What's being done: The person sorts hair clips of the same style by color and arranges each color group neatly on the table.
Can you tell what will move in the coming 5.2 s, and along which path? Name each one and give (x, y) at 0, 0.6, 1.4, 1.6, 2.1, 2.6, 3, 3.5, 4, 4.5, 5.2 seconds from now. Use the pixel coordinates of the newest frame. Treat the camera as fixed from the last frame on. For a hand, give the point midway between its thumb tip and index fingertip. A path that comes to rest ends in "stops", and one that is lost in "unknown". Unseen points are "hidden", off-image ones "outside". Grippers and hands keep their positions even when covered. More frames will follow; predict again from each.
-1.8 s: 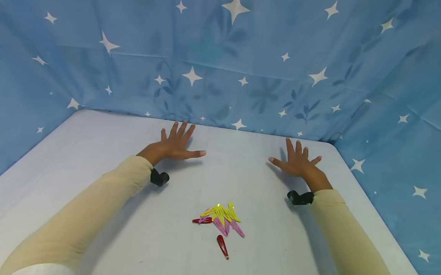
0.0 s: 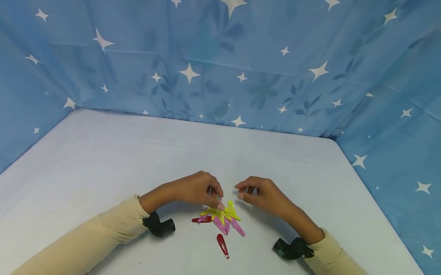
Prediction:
yellow hair clip: hidden (222, 207) (220, 208) (220, 207) (220, 204) (215, 193) (216, 176) (212, 160) (211, 154) (212, 150) (216, 149)
yellow hair clip: (232, 209) (233, 206) (234, 204) (234, 203) (233, 204) (234, 205) (236, 189) (235, 168) (234, 156) (227, 152) (225, 149)
left hand: (226, 205) (223, 212) (222, 210) (222, 207) (223, 196) (223, 183) (223, 169) (218, 154) (216, 148) (217, 145) (221, 143)
right hand: (241, 194) (232, 208) (234, 208) (234, 206) (233, 204) (233, 202) (237, 186) (238, 164) (237, 152) (230, 147) (228, 145)

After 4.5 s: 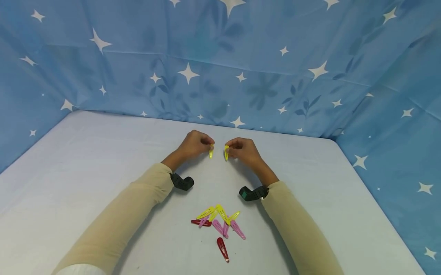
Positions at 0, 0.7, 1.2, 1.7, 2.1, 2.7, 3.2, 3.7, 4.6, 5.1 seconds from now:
right hand: (230, 148) (228, 146) (228, 146) (228, 146) (227, 146) (227, 147) (227, 144) (233, 147) (234, 185) (231, 206)

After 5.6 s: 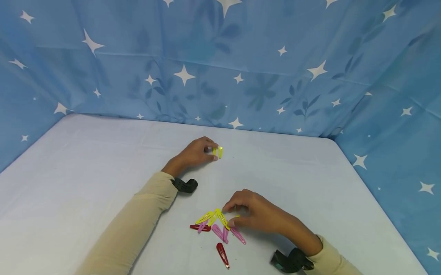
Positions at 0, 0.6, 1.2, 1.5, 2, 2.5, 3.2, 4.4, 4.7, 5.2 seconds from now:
yellow hair clip: (232, 219) (230, 218) (237, 219) (238, 215) (236, 211) (236, 211) (237, 198) (231, 152) (228, 151) (227, 152)
right hand: (228, 220) (232, 223) (233, 216) (234, 209) (235, 207) (236, 207) (238, 192) (235, 146) (232, 145) (231, 148)

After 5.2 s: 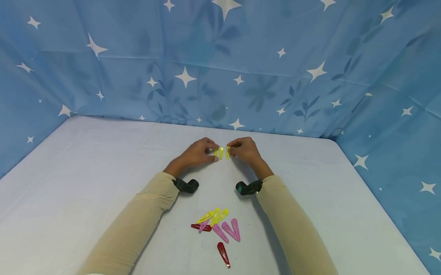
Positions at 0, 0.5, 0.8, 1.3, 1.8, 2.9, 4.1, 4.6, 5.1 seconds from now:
yellow hair clip: (222, 216) (222, 216) (222, 216) (222, 216) (222, 216) (220, 218) (232, 197) (236, 182) (234, 168)
right hand: (231, 148) (234, 146) (234, 150) (224, 170) (227, 197) (227, 214) (233, 191) (236, 177) (236, 162)

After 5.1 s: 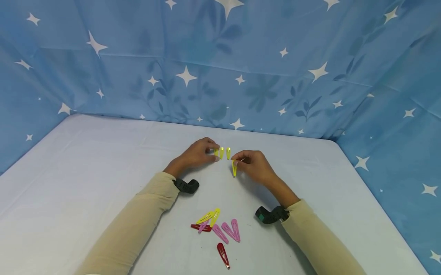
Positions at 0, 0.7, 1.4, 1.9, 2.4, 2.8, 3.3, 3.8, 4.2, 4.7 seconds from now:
yellow hair clip: (234, 168) (236, 158) (235, 153) stops
right hand: (237, 162) (239, 153) (238, 149) (237, 149) (239, 147) (238, 149) (235, 153) (227, 164) (225, 174) (227, 186)

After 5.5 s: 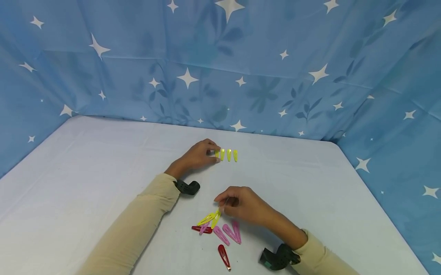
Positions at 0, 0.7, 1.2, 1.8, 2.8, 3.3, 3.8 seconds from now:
yellow hair clip: (216, 219) (215, 219) (213, 222) (214, 220) (215, 218) (214, 212) (227, 196)
right hand: (222, 207) (219, 216) (219, 219) (219, 210) (219, 215) (216, 208) (227, 190)

